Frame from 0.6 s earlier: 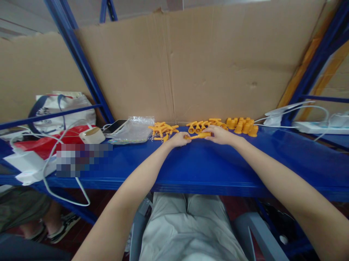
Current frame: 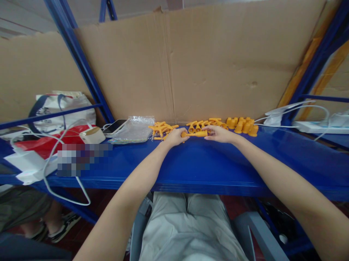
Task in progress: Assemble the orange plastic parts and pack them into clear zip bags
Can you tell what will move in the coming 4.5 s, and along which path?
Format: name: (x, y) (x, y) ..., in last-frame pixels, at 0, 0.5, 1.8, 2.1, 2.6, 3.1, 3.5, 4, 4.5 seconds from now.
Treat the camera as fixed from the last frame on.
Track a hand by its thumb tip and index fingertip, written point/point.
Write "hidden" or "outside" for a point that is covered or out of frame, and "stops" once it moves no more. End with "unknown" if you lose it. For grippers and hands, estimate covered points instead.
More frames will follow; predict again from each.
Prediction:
orange T-handle corkscrew: (186, 135) (186, 134) (187, 132) (186, 131) (216, 112) (212, 116) (212, 119) stops
orange flared plastic sleeve: (202, 133) (201, 132) (202, 131) (202, 130) (226, 116) (218, 121) stops
left hand: (188, 136)/(188, 135) (189, 134)/(187, 133) (190, 133)/(187, 130) (190, 131)/(187, 128) (173, 133)/(171, 127) (170, 136)/(172, 132) stops
right hand: (203, 138)/(199, 131) (202, 130)/(202, 130) (203, 128)/(204, 135) (203, 131)/(203, 129) (220, 118)/(223, 114) (215, 124)/(219, 123) (214, 124)/(218, 125) (214, 125)/(215, 122) (214, 123)/(220, 123)

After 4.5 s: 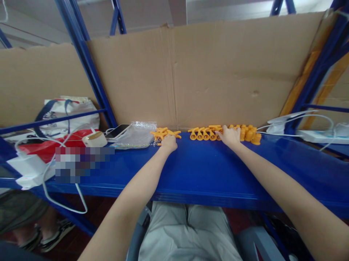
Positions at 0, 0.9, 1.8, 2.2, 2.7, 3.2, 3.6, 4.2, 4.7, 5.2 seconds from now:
orange T-handle corkscrew: (174, 133) (177, 134) (179, 133) (182, 138) (185, 138) (187, 139) (186, 141) (187, 144) (191, 141) (191, 139)
orange flared plastic sleeve: hidden (239, 132) (239, 142) (227, 146) (204, 142) (202, 142) (200, 142) (200, 143) (203, 141) (203, 138)
left hand: (174, 142)/(174, 139) (172, 136)/(179, 133) (178, 136)/(184, 130) (185, 141)/(189, 133) (189, 142)/(193, 133) (190, 143)/(194, 135) (188, 142)/(195, 133) (186, 145)/(188, 146) (191, 142)/(194, 142) (192, 141)/(194, 141)
right hand: (217, 130)/(223, 130) (236, 129)/(236, 123) (235, 144)/(236, 143) (223, 148)/(225, 148) (203, 144)/(200, 141) (202, 145)/(201, 140) (199, 145)/(198, 140) (199, 145)/(197, 141) (201, 144)/(197, 139) (204, 134)/(206, 142)

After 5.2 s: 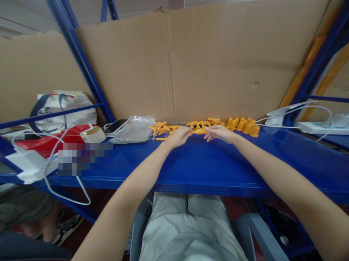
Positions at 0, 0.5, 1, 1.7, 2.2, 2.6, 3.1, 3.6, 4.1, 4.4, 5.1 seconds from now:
orange T-handle corkscrew: (189, 133) (189, 131) (189, 132) (190, 131) (190, 132) (190, 132) (190, 132) (190, 132) (190, 130) (214, 104) (221, 119)
orange flared plastic sleeve: (201, 131) (201, 131) (201, 131) (201, 131) (201, 131) (201, 131) (201, 132) (201, 131) (201, 129) (228, 109) (228, 125)
left hand: (190, 135)/(193, 134) (190, 134)/(190, 134) (189, 134)/(189, 133) (190, 134)/(190, 133) (189, 134)/(190, 133) (190, 134)/(190, 133) (190, 135)/(190, 133) (190, 134)/(190, 133) (189, 132)/(190, 131) (177, 130)/(178, 127) (175, 137)/(176, 136)
right hand: (202, 127)/(204, 135) (202, 127)/(206, 134) (203, 131)/(205, 133) (202, 130)/(203, 133) (202, 133)/(201, 131) (202, 128)/(202, 134) (201, 128)/(201, 135) (201, 126)/(202, 136) (202, 129)/(202, 127) (222, 112)/(225, 105) (227, 128)/(223, 120)

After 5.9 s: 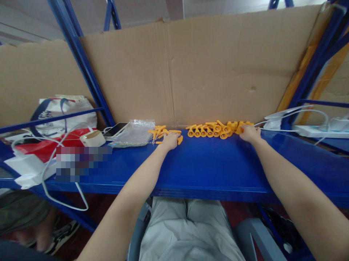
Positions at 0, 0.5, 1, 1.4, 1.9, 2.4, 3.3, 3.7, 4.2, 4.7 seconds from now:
orange T-handle corkscrew: (179, 139) (180, 123) (178, 129) (182, 140) (183, 139) (185, 141) (187, 141) (189, 141) (190, 138) (191, 139)
orange flared plastic sleeve: (240, 128) (240, 129) (241, 132) (238, 140) (225, 140) (219, 138) (214, 136) (208, 138) (204, 137) (203, 137)
left hand: (175, 140)/(180, 136) (179, 128)/(178, 116) (179, 131)/(179, 121) (184, 139)/(183, 129) (182, 142)/(181, 131) (182, 143)/(182, 133) (182, 143)/(185, 144) (184, 142)/(186, 143) (188, 140)/(190, 139) (189, 140)/(190, 140)
right hand: (240, 132)/(238, 128) (239, 133)/(240, 126) (238, 130)/(238, 129) (234, 139)/(232, 137) (219, 142)/(218, 141) (216, 142)/(215, 134) (216, 138)/(213, 134) (209, 139)/(206, 136) (203, 140)/(199, 135) (204, 139)/(197, 135)

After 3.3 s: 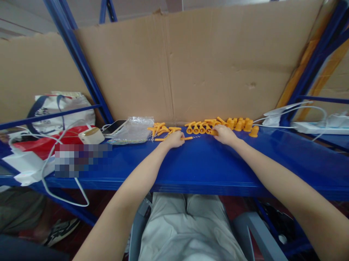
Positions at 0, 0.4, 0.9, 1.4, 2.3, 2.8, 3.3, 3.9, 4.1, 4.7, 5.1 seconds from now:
orange flared plastic sleeve: (213, 133) (207, 135) (203, 134) (202, 134) (203, 133) stops
left hand: (181, 140)/(184, 141) (183, 139)/(185, 140) (186, 137)/(189, 136) (188, 137)/(189, 137) (188, 135)/(189, 135) (188, 134)/(189, 134) stops
right hand: (215, 135)/(212, 131) (208, 136)/(205, 132) (202, 137)/(198, 132) (203, 136)/(196, 132) (204, 136)/(198, 127) (204, 127)/(204, 132) (203, 130)/(207, 131) (202, 132)/(204, 130) (202, 126)/(209, 136) (204, 126)/(206, 134) (202, 131)/(204, 134)

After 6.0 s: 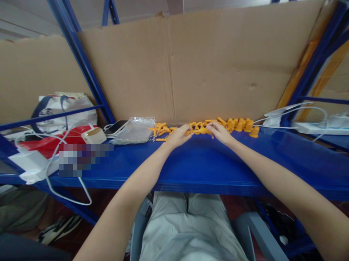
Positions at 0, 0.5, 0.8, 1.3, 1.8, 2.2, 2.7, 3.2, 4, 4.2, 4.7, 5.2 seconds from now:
right hand: (203, 124)/(207, 130) (206, 124)/(207, 132) (202, 126)/(203, 130) (204, 136)/(202, 127) (202, 133)/(201, 132) (201, 134)/(200, 133) (202, 133)/(202, 132) (201, 134)/(201, 132) (201, 135)/(201, 133) (202, 133)/(200, 129) (201, 134)/(201, 133) (201, 135)/(202, 135)

